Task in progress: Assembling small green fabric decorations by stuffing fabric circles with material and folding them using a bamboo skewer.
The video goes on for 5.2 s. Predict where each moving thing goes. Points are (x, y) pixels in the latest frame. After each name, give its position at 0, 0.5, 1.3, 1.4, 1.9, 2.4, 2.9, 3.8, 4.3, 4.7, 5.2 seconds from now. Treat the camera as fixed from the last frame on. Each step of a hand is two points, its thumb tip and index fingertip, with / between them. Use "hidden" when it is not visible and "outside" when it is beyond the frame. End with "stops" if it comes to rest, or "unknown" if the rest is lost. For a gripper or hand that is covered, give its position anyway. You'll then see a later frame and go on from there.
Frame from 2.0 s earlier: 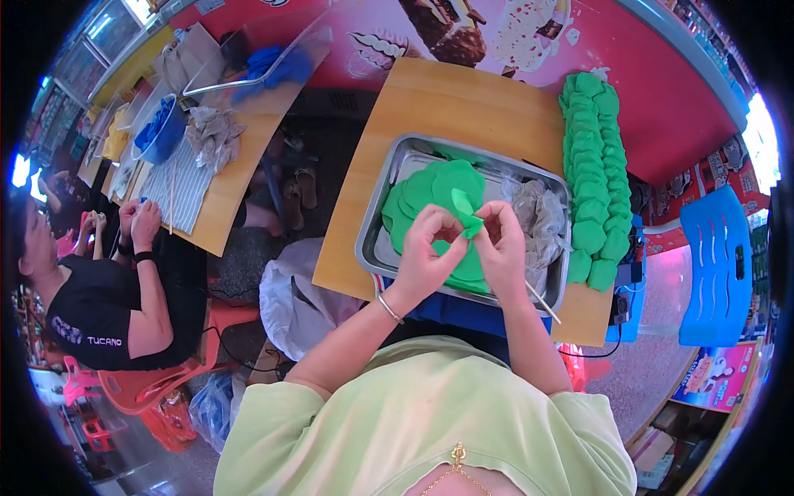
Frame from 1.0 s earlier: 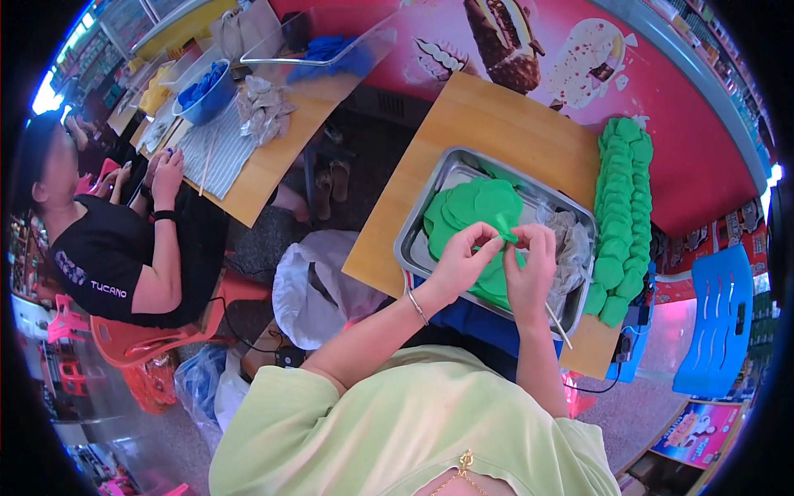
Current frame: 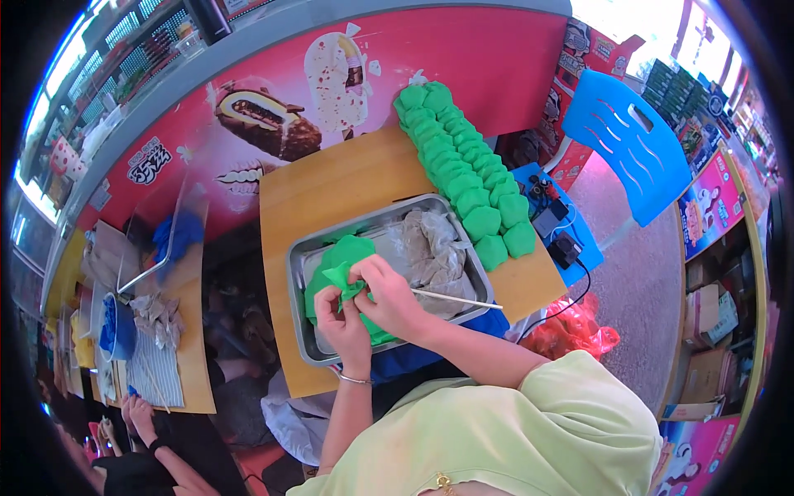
green fabric cover: (346, 284) (348, 297) (361, 288) (359, 291) (354, 290) (361, 300) (380, 332) (368, 300) (371, 309) (373, 310) (380, 320)
left hand: (351, 293)/(347, 288) (366, 307)/(366, 303) (364, 298)/(357, 296) (369, 303)/(361, 301) (356, 299)/(352, 294) (367, 305)/(361, 302) (373, 323)/(373, 322) (360, 298)/(354, 294) (361, 308)/(368, 307) (352, 307)/(361, 300) (362, 317)/(381, 305)
right hand: (366, 287)/(361, 276) (368, 288)/(362, 279) (372, 290)/(370, 281) (373, 287)/(372, 278) (371, 298)/(368, 286) (374, 288)/(367, 278) (388, 321)/(379, 311) (382, 308)/(383, 294) (386, 299)/(389, 283) (396, 301)/(401, 287) (400, 304)/(402, 298)

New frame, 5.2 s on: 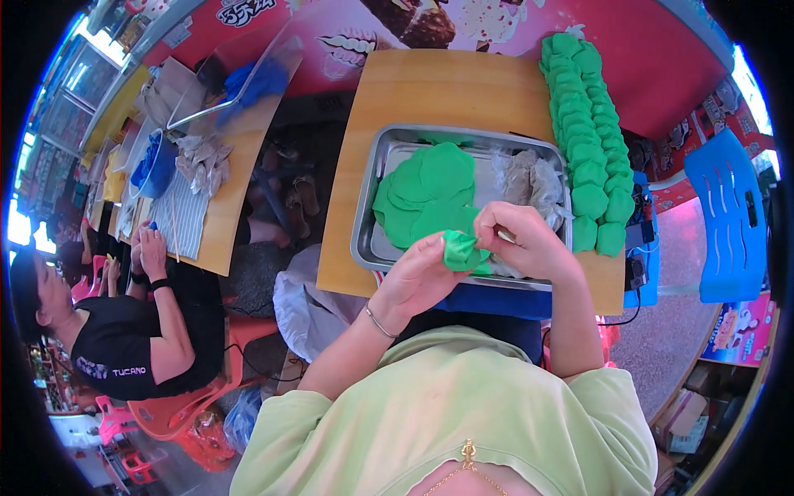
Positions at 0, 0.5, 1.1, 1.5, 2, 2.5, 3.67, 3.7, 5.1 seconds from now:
green fabric cover: (462, 249) (458, 231) (463, 231) (448, 228) (457, 214) (445, 232) (431, 237) (432, 237) (431, 254)
bamboo skewer: (507, 237) (507, 237) (507, 237) (507, 237) (507, 237) (507, 237) (516, 245) (517, 246) (484, 260)
left hand: (445, 238)/(470, 234) (456, 236)/(449, 231) (448, 238)/(451, 233) (420, 213)/(419, 202) (439, 219)/(430, 194) (457, 237)/(451, 227) (419, 228)/(420, 220) (419, 227)/(420, 220) (410, 228)/(442, 223)
right hand: (488, 241)/(495, 237) (473, 218)/(478, 211) (474, 196)/(478, 197) (476, 208)/(478, 204) (487, 213)/(486, 183) (467, 242)/(482, 225) (544, 258)/(543, 249) (544, 259)/(543, 251) (496, 274)/(494, 266)

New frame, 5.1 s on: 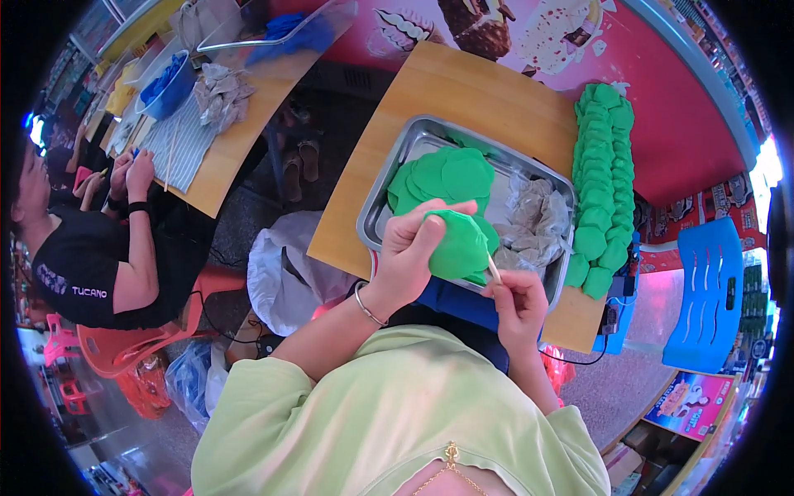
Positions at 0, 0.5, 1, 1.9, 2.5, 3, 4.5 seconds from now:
green fabric cover: (457, 246) (456, 245) (479, 253) (493, 243) (495, 241) (489, 230) (469, 250)
bamboo skewer: (491, 267) (485, 271) (499, 289) (497, 274) stops
left hand: (445, 215)/(474, 220) (464, 231)/(477, 216) (461, 230)/(482, 213) (472, 248)/(479, 238) (481, 247)/(479, 249) (480, 231)/(466, 241) (474, 234)/(486, 224)

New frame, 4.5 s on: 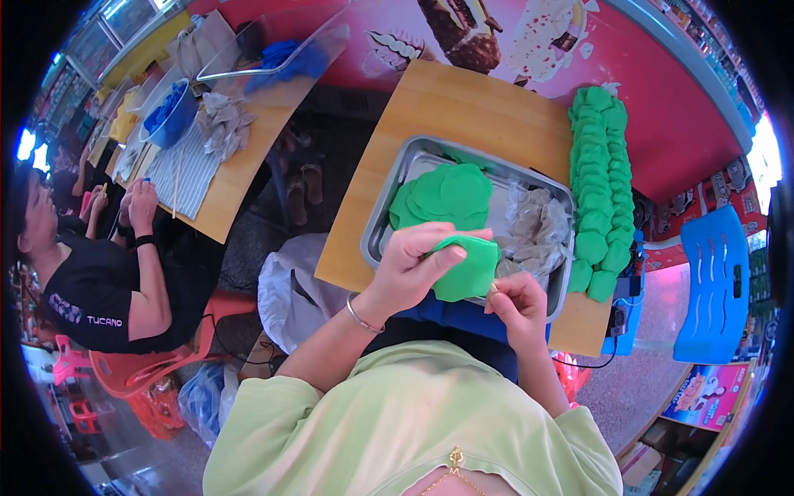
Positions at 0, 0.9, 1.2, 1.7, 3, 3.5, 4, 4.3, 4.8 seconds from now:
green fabric cover: (465, 267) (460, 248) (438, 227) (445, 236) (427, 242) stops
bamboo skewer: (493, 285) (491, 276) (494, 267) (528, 282) stops
beige stuffing pouch: hidden hidden hidden (552, 238) (511, 237) (533, 269) (508, 261) (499, 257) (491, 256)
left hand: (468, 250)/(480, 240) (429, 232)/(452, 219) (407, 202)/(427, 186) (440, 227)/(448, 207) (493, 240)/(493, 243) (447, 212)/(494, 223) (490, 248)/(502, 239) (474, 234)/(485, 231) (467, 225)/(483, 218)
right hand: (494, 293)/(494, 284) (493, 285)/(496, 277) (498, 288)/(497, 280) (561, 258)/(558, 239) (523, 244)/(524, 227) (531, 240)/(537, 231) (517, 235)/(515, 224) (520, 243)/(523, 224) (515, 235)/(518, 216)

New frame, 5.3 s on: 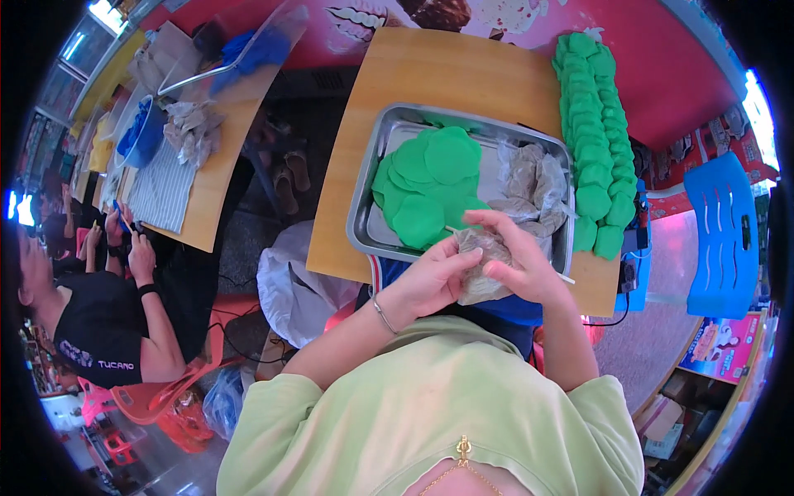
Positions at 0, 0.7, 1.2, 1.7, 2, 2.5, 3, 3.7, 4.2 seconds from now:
green fabric cover: (419, 221) (427, 214) (444, 204) (451, 203) (455, 205) (453, 211) (455, 209) (450, 200) (449, 214)
beige stuffing pouch: (481, 264) (490, 238) (465, 240) (470, 231) (474, 236) (472, 246) (476, 242) (476, 228) (479, 231)
left hand: (478, 246)/(490, 232) (436, 233)/(427, 222) (447, 223)/(447, 215) (448, 220)/(448, 215) (456, 226)/(455, 218) (460, 235)/(452, 225) (456, 233)/(450, 227) (458, 228)/(449, 223) (461, 227)/(452, 204)
right hand: (484, 259)/(484, 209) (495, 222)/(482, 214) (462, 226)/(461, 225) (466, 218)/(472, 211) (468, 214)/(475, 208) (465, 227)/(464, 211) (470, 217)/(467, 211) (466, 216)/(473, 210) (467, 229)/(477, 210)

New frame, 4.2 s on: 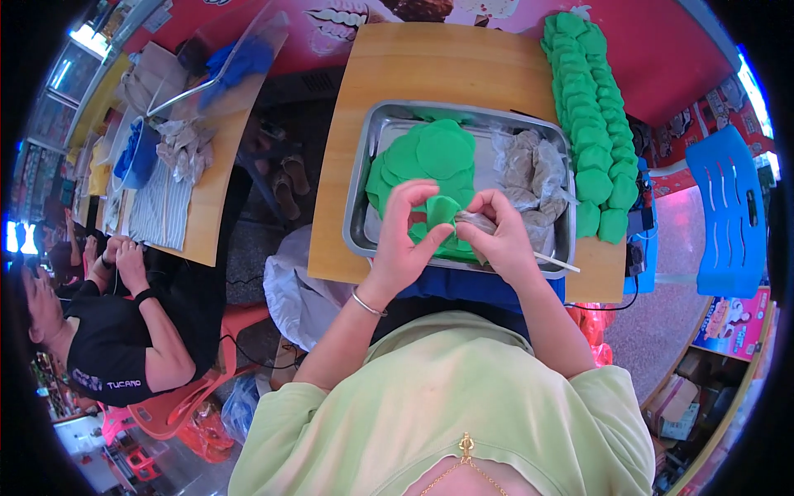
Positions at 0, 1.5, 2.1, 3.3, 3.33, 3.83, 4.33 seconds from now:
green fabric cover: (442, 212) (439, 216) (443, 228) (452, 262) (449, 257) (428, 227) (439, 227)
beige stuffing pouch: (476, 226) (479, 228) (487, 232) (477, 239) (476, 236) (450, 217) (457, 222)
left hand: (456, 224)/(444, 201) (455, 219)/(450, 199) (463, 232)/(453, 210) (473, 263)/(470, 237) (470, 260)/(467, 234) (434, 223)/(435, 211) (440, 219)/(438, 214)
right hand: (463, 225)/(472, 205) (472, 226)/(471, 211) (479, 241)/(481, 218) (483, 236)/(480, 212) (481, 233)/(478, 210) (456, 216)/(448, 195) (463, 215)/(457, 206)

